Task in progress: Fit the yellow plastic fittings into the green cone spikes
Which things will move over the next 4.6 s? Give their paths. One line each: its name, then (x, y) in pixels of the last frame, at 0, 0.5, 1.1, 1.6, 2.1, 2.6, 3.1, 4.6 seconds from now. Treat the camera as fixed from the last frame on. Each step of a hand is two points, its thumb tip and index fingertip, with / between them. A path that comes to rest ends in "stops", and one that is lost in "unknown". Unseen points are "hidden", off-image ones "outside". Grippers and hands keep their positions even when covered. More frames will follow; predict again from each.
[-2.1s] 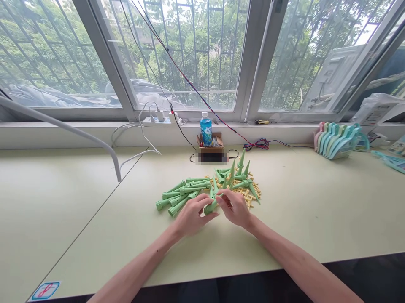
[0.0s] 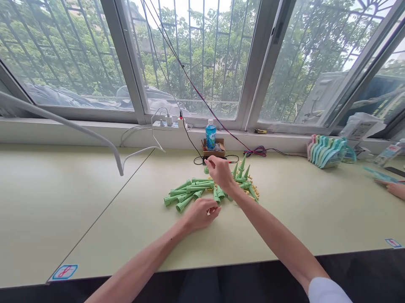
right hand: (206, 161)/(207, 167) (206, 164)/(207, 168) (206, 166)/(208, 169) (206, 165)/(207, 168) (208, 164)/(209, 166) (208, 165)/(209, 163) (195, 179)/(193, 176) (193, 178)/(194, 178)

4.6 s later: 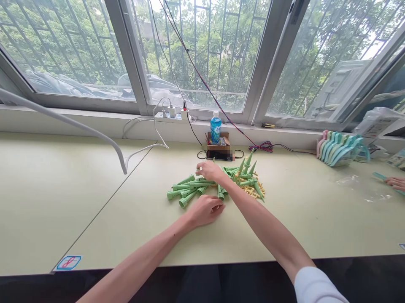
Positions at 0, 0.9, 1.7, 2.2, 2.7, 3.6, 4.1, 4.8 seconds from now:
green cone spike: (200, 174) (214, 202) (207, 201) (207, 200) (208, 199) stops
left hand: (223, 205)/(215, 215) (211, 189)/(213, 186) (211, 185)/(209, 191) (213, 183)/(210, 191) (212, 182)/(208, 189) (212, 183)/(208, 191) stops
right hand: (196, 173)/(197, 172) (214, 188)/(211, 189) (214, 187)/(213, 199) (213, 188)/(214, 199) (232, 180)/(234, 193) (240, 195)/(241, 194) stops

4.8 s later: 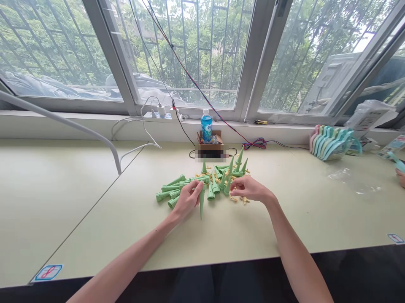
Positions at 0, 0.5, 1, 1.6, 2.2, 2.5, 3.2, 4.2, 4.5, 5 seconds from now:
yellow plastic fitting: (232, 189) hidden hidden hidden (210, 193) stops
left hand: (204, 182)/(200, 193) (204, 182)/(199, 193) (204, 182)/(200, 193) (204, 182)/(199, 193) (202, 180)/(199, 191) (204, 182)/(201, 192) (204, 182)/(201, 192) (205, 185)/(201, 194) (206, 186)/(203, 194) (213, 194)/(206, 190)
right hand: (230, 194)/(233, 195) (209, 208)/(210, 207) (208, 210)/(207, 206) (209, 209)/(211, 209) (209, 197)/(209, 195) (209, 192)/(208, 193) (208, 193)/(207, 195) (210, 193)/(210, 199) (210, 192)/(214, 200) (212, 189)/(216, 198)

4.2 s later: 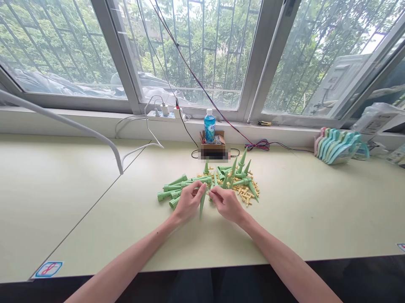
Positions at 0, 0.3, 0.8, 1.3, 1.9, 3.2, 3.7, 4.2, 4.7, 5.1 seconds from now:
left hand: (207, 185)/(203, 194) (208, 187)/(205, 194) (214, 195)/(208, 190) (211, 191)/(205, 193) (209, 188)/(200, 198) (208, 188)/(204, 199) (207, 187)/(203, 198) (207, 186)/(202, 198) (207, 188)/(203, 199) (208, 190)/(205, 195)
right hand: (211, 194)/(212, 200) (212, 193)/(215, 201) (214, 190)/(217, 199) (213, 191)/(214, 200) (210, 193)/(210, 199) (211, 191)/(218, 203) (211, 191)/(221, 201) (211, 192)/(216, 200) (207, 192)/(212, 205) (208, 190)/(212, 204)

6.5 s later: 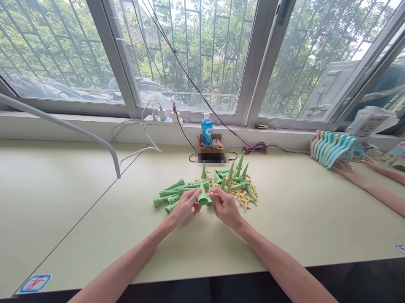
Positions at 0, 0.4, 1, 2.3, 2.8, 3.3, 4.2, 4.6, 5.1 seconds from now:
green cone spike: (203, 196) (204, 193) (204, 191) (205, 196) (205, 193) (203, 196) (205, 190) (204, 195) (209, 206)
left hand: (203, 189)/(203, 202) (205, 193)/(211, 190) (199, 188)/(198, 198) (207, 199)/(210, 195) (204, 197)/(205, 192) (202, 190)/(204, 209) (207, 195)/(201, 193) (201, 190)/(202, 211) (210, 200)/(207, 208)
right hand: (210, 194)/(208, 200) (210, 194)/(214, 204) (212, 190)/(213, 200) (212, 192)/(214, 203) (215, 191)/(218, 204) (212, 194)/(214, 205) (213, 191)/(218, 202) (212, 192)/(212, 202) (214, 191)/(218, 203)

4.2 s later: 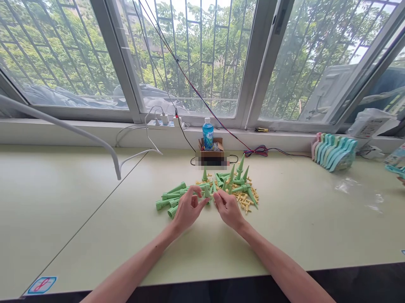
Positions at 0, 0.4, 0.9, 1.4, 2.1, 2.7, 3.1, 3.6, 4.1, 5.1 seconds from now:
green cone spike: (207, 193) (205, 198) (211, 208) (211, 199) (206, 198) (210, 194) (211, 193) (210, 194) (209, 197) (211, 203)
left hand: (209, 197)/(203, 196) (203, 193)/(203, 214) (211, 203)/(209, 211) (214, 205)/(207, 200) (203, 189)/(203, 207) (208, 197)/(212, 191) (211, 201)/(214, 191) (206, 193)/(207, 213) (208, 194)/(210, 211) (213, 207)/(210, 205)

